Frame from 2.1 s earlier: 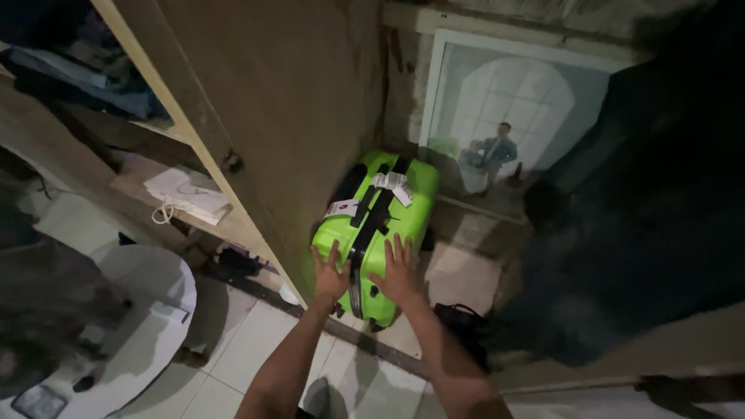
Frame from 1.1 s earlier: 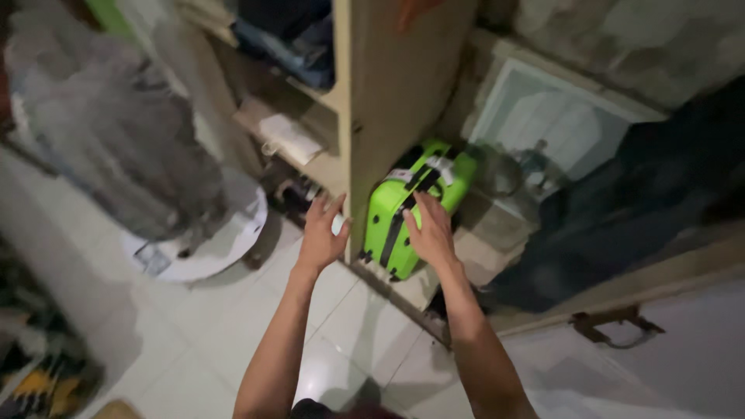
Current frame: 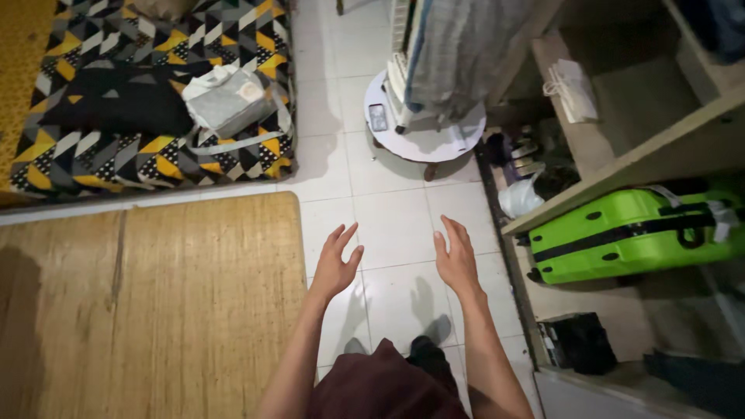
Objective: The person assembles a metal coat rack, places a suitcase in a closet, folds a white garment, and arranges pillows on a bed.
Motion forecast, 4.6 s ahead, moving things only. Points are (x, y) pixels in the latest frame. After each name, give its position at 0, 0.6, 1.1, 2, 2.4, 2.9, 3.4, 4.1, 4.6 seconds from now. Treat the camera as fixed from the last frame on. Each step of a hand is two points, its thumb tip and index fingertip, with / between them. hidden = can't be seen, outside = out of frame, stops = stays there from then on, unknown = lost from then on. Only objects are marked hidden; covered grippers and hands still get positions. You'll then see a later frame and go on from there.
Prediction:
grey and white fabric bag: (227, 101) (227, 101) (227, 101) (227, 101) (227, 101) (227, 101) (227, 101) (177, 110) (201, 125)
left hand: (361, 249)/(356, 223) (351, 185)/(349, 163) (382, 131)/(379, 111) (223, 116)/(209, 102) (141, 128)/(121, 116) (43, 107)/(18, 99) (43, 68)/(26, 58) (113, 81)/(95, 73) (142, 99)/(120, 97)
right hand: (437, 235)/(443, 217) (436, 181)/(442, 168) (454, 128)/(457, 116) (280, 90)/(278, 81) (188, 85)/(182, 75) (84, 55)/(80, 49) (78, 23)/(79, 18) (146, 47)/(153, 38) (180, 73)/(180, 57)

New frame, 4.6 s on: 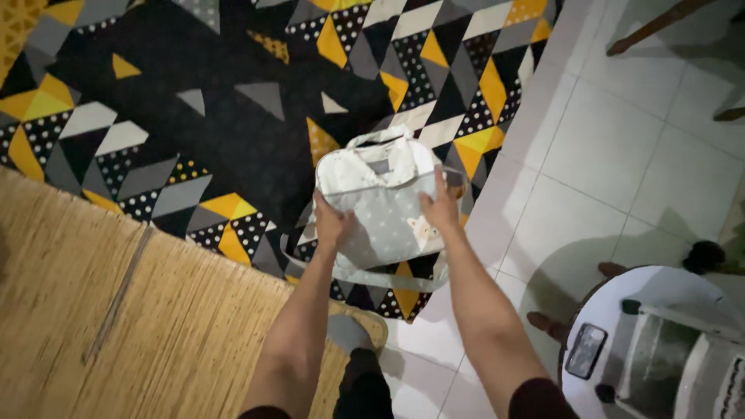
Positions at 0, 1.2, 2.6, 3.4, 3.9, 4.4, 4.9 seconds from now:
grey and white fabric bag: (384, 200) (433, 284) outside outside outside outside outside
left hand: (347, 213)/(314, 189) (394, 309)/(376, 282) outside outside outside outside outside
right hand: (423, 194)/(440, 165) (549, 337)/(576, 307) outside outside outside outside outside

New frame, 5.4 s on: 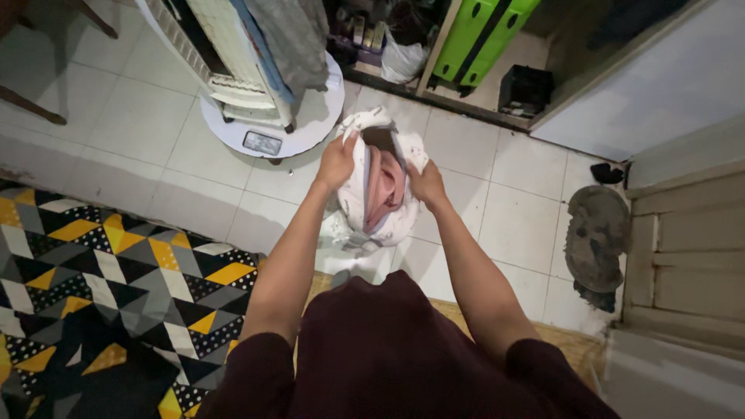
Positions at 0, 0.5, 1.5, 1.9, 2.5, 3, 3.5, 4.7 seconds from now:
grey and white fabric bag: (377, 186) (399, 180) (400, 188) (404, 208) (406, 209) (389, 172) (378, 187) (366, 187)
left hand: (353, 134)/(356, 136) (376, 154)/(381, 166) (370, 149)/(379, 135) (394, 182)/(395, 170) (395, 176)/(398, 164) (383, 143)/(385, 140) (384, 150)/(383, 149) (368, 154)/(371, 153)
right hand: (409, 161)/(421, 159) (417, 138)/(419, 139) (436, 163)/(426, 155) (437, 168)/(427, 154) (441, 158)/(432, 144) (430, 155)/(423, 132) (404, 148)/(405, 147) (413, 160)/(414, 164)

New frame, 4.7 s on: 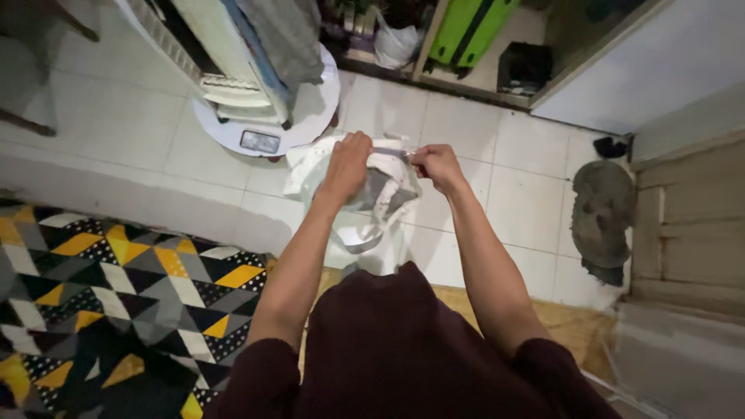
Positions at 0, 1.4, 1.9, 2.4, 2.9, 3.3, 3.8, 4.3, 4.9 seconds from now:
grey and white fabric bag: (363, 184) (375, 184) (381, 211) (390, 201) (380, 201) (395, 205) (411, 171) (437, 158) (476, 123)
left hand: (363, 151)/(367, 149) (344, 176)/(347, 175) (345, 221)/(348, 218) (360, 203)/(349, 204) (359, 179)/(345, 162) (390, 177)/(388, 154) (412, 153)/(422, 129) (428, 124)/(428, 100) (461, 57)/(458, 68)
right hand: (410, 153)/(411, 157) (424, 168)/(419, 172) (414, 165)/(409, 161) (410, 174)/(408, 169) (414, 182)/(417, 173) (427, 175)/(425, 168) (434, 135)/(430, 148) (463, 86)/(458, 92) (494, 88)/(508, 76)

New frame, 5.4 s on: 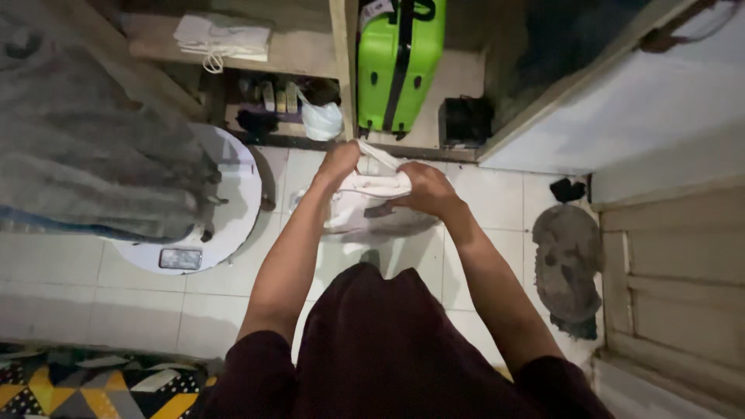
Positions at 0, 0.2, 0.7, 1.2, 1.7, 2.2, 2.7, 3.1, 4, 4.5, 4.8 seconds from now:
grey and white fabric bag: (372, 200) (379, 182) (384, 172) (414, 159) (422, 148) (389, 78) (387, 31) (402, 15) (404, 30) (399, 24) (395, 22)
left hand: (355, 148)/(358, 160) (355, 147)/(353, 141) (343, 135)/(343, 115) (365, 183)/(346, 143) (361, 146)/(355, 137) (351, 100)/(344, 86) (352, 56)/(346, 48) (358, 47)/(350, 34) (353, 79)/(340, 46) (350, 82)/(342, 46) (354, 90)/(348, 49)
right hand: (391, 205)/(396, 176) (393, 183)/(401, 172) (395, 162)/(407, 147) (403, 137)/(408, 118) (409, 122)/(396, 88) (421, 79)/(424, 70) (382, 93)/(399, 55) (370, 113)/(390, 49) (357, 128)/(358, 65) (359, 139)/(369, 80) (358, 137)/(369, 82)

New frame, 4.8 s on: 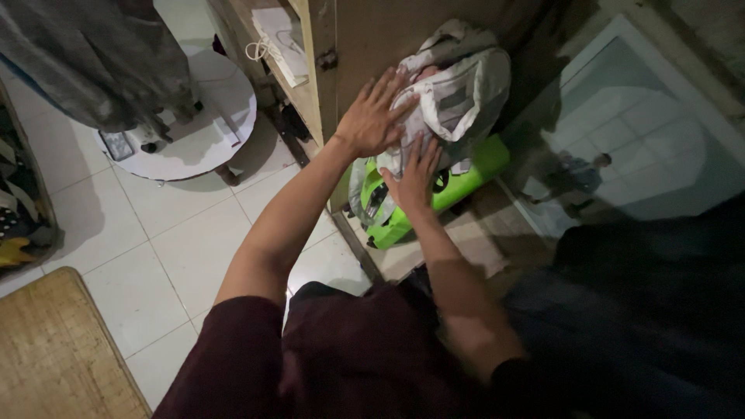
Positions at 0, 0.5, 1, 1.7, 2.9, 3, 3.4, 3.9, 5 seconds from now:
grey and white fabric bag: (451, 95) (435, 80) (435, 80) (435, 80) (411, 76) (411, 71) (424, 69) (418, 81) (481, 112)
left hand: (400, 130)/(418, 94) (385, 141)/(400, 107) (362, 160)/(370, 125) (369, 168)/(352, 123) (393, 161)/(353, 127) (393, 162)/(351, 126) (397, 158)/(354, 115) (394, 167)/(354, 124) (337, 226)/(321, 192)
right hand: (381, 170)/(421, 133) (381, 167)/(421, 132) (378, 172)/(414, 136) (434, 131)/(465, 104) (404, 97)/(431, 52) (410, 95)/(432, 56) (425, 87)/(449, 57) (401, 110)/(427, 73) (383, 200)/(403, 171)

